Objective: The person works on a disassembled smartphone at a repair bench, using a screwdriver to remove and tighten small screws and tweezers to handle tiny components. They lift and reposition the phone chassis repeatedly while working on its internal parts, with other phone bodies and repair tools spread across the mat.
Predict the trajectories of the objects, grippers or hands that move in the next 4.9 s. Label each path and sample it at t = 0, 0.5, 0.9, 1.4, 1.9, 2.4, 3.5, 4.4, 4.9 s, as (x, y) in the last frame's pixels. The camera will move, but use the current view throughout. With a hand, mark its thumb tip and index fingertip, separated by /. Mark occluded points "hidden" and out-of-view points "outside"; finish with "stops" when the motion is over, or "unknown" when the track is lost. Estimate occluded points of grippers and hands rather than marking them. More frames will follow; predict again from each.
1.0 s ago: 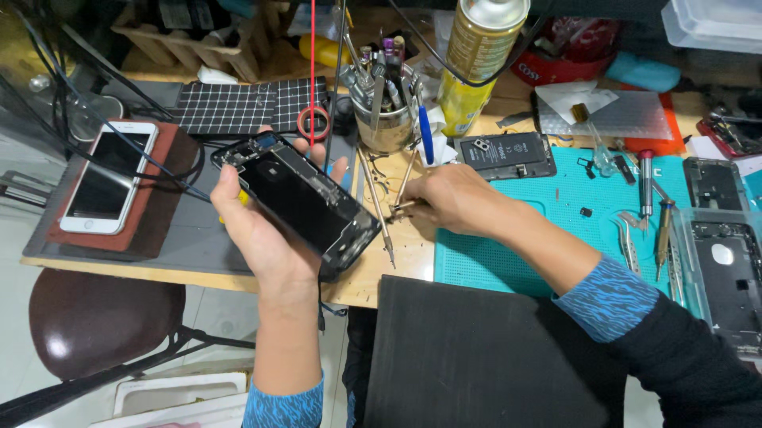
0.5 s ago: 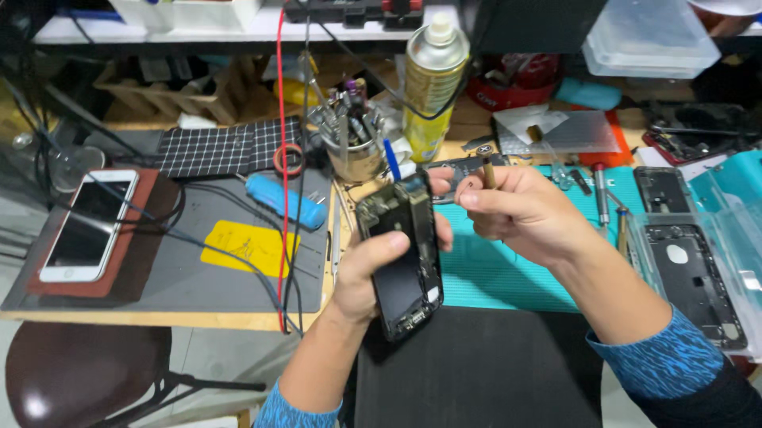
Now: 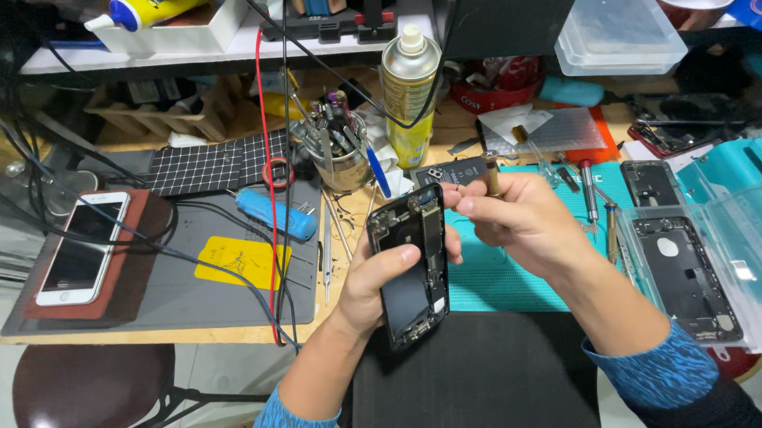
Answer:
opened black smartphone chassis with logic board: (410, 265) (395, 279) (413, 258) (436, 262) (438, 259) (439, 257) (428, 272) (436, 269) (440, 276)
brass-colored precision screwdriver: (493, 181) (479, 214) (503, 181) (470, 197) (450, 200) (449, 201) (452, 193) (447, 183) (453, 183)
left hand: (411, 252)/(448, 193) (395, 245)/(445, 225) (394, 219)/(419, 186) (413, 229)/(409, 186) (418, 228)/(415, 190) (422, 226)/(420, 188) (408, 229)/(418, 196) (422, 232)/(413, 186) (425, 236)/(416, 188)
right hand: (465, 201)/(466, 207) (481, 227)/(463, 208) (469, 207)/(464, 200) (444, 204)/(447, 193) (433, 202)/(438, 196) (434, 202)/(437, 189) (435, 204)/(433, 196) (433, 200)/(438, 205) (431, 204)/(448, 212)

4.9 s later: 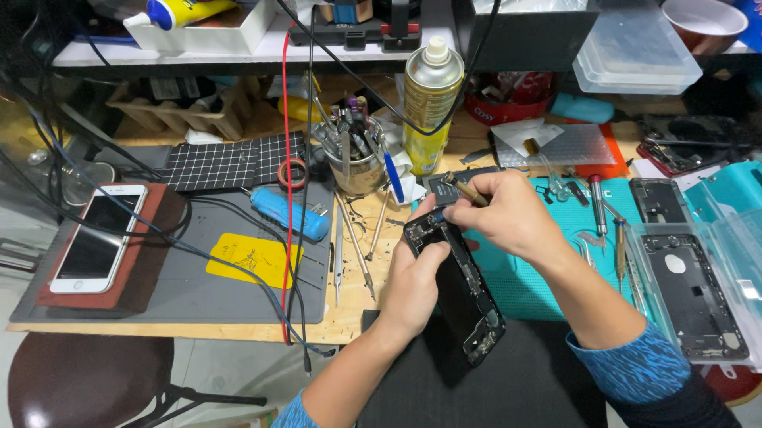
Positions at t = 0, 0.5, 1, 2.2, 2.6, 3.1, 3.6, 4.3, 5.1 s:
opened black smartphone chassis with logic board: (456, 283) (448, 290) (447, 290) (447, 288) (445, 287) (444, 289) (444, 288) (441, 285) (440, 275)
brass-colored precision screwdriver: (472, 193) (466, 194) (464, 194) (457, 201) (460, 195) (460, 196) (461, 196) (447, 208) (444, 211)
left hand: (443, 243)/(435, 196) (392, 207)/(432, 193) (392, 208)/(432, 197) (395, 205)/(432, 196) (395, 207)/(421, 192) (392, 207)/(422, 191) (392, 207)/(424, 191) (398, 208)/(416, 192) (409, 224)/(394, 184)
right hand: (449, 212)/(465, 220) (450, 217)/(446, 214) (448, 216)/(444, 218) (442, 214)/(435, 214) (447, 212)/(440, 211) stops

